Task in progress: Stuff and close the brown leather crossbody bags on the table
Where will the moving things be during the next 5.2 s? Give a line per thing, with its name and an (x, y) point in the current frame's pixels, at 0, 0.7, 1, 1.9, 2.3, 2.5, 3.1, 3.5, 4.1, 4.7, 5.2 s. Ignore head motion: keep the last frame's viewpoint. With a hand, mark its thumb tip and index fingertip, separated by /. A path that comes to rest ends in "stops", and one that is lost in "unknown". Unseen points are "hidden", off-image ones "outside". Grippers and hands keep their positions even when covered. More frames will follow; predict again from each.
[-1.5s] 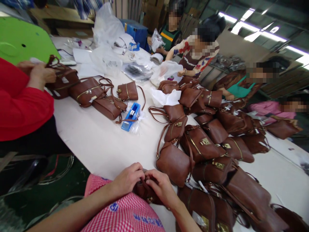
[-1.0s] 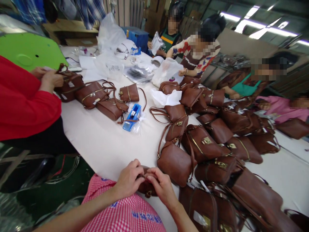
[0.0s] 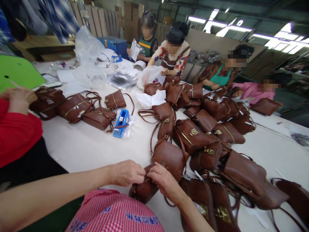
brown leather crossbody bag: (145, 186) (125, 180) (135, 179) (119, 176) (119, 180) (122, 182) (128, 180) (129, 178) (129, 180) (131, 181) (135, 195)
left hand: (139, 181)/(136, 186) (143, 154)/(143, 160) (138, 161)/(138, 168) (108, 184)/(116, 173) (112, 185)/(121, 173) (115, 186)/(124, 171) (124, 186)/(128, 172) (126, 182)/(129, 170) (129, 180)/(130, 169) (130, 177)/(133, 171) (129, 183)/(135, 177)
right hand: (152, 178)/(147, 181) (140, 177)/(137, 158) (149, 171)/(143, 163) (120, 183)/(113, 174) (130, 179)/(120, 172) (134, 182)/(121, 172) (134, 187)/(124, 170) (132, 180)/(125, 167) (133, 177)/(127, 170) (133, 174)/(128, 174) (132, 179)/(133, 183)

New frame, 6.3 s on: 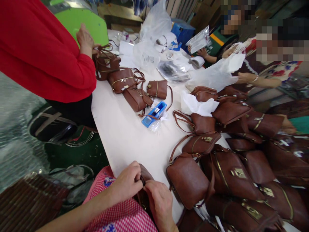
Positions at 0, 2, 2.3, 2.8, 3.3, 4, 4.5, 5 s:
brown leather crossbody bag: (144, 195) hidden hidden (149, 176) (147, 173) (147, 175) (144, 172) (152, 180)

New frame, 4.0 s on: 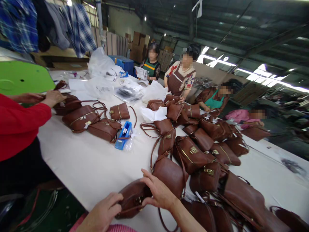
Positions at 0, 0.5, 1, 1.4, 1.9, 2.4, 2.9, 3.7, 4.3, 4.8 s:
brown leather crossbody bag: (133, 198) (130, 196) (140, 199) (141, 195) (141, 195) (135, 210) (133, 209) (126, 206) (126, 209) (117, 210)
left hand: (115, 211)/(120, 215) (117, 196)/(119, 201) (123, 198)/(128, 194) (128, 192)/(131, 190) (130, 191)/(135, 186) (130, 193)/(128, 199) (128, 197)/(124, 202) (144, 209)/(144, 207) (112, 204)/(119, 196) (111, 202)/(111, 206)
right hand: (141, 210)/(140, 182) (144, 194)/(140, 197) (156, 210)/(155, 197) (159, 201)/(154, 190) (156, 195)/(151, 189) (153, 210)/(151, 208) (155, 225)/(151, 222) (157, 214)/(151, 212) (148, 221)/(137, 206) (126, 209)/(122, 210)

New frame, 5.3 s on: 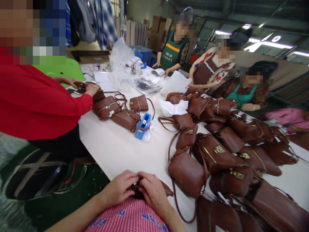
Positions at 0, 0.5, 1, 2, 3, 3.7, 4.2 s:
brown leather crossbody bag: (138, 189) (138, 194) (139, 191) (140, 188) (150, 191) stops
left hand: (135, 190)/(141, 185) (138, 187)/(142, 186) (137, 182)/(141, 186) (134, 180)/(136, 182) (147, 190)/(150, 191) (135, 193)/(140, 180) (138, 184)/(141, 184)
right hand: (142, 189)/(139, 188) (143, 187)/(140, 187) (145, 186)/(141, 185) (147, 190)/(143, 179) (163, 198)/(158, 191) (166, 201)/(161, 187) (163, 196)/(161, 183)

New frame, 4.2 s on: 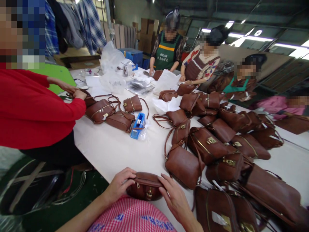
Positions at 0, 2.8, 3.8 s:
brown leather crossbody bag: (144, 187) (194, 220) (182, 218)
right hand: (159, 190)/(157, 178) (168, 206)/(171, 197) (185, 214)/(181, 206)

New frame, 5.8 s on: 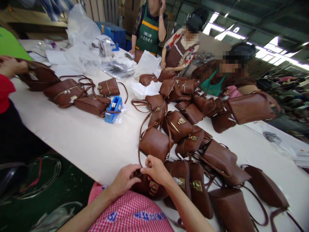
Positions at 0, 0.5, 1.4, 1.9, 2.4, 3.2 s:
brown leather crossbody bag: (148, 186) (143, 184) (141, 172) (139, 176) (137, 182) (136, 185)

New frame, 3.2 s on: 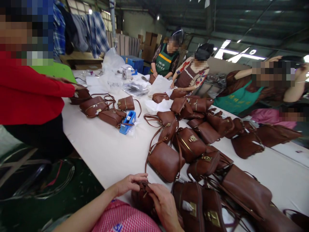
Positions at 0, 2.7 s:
brown leather crossbody bag: (143, 198) (107, 150)
left hand: (140, 193)/(148, 181) (105, 158)/(114, 152)
right hand: (152, 192)/(145, 189) (108, 160)/(111, 152)

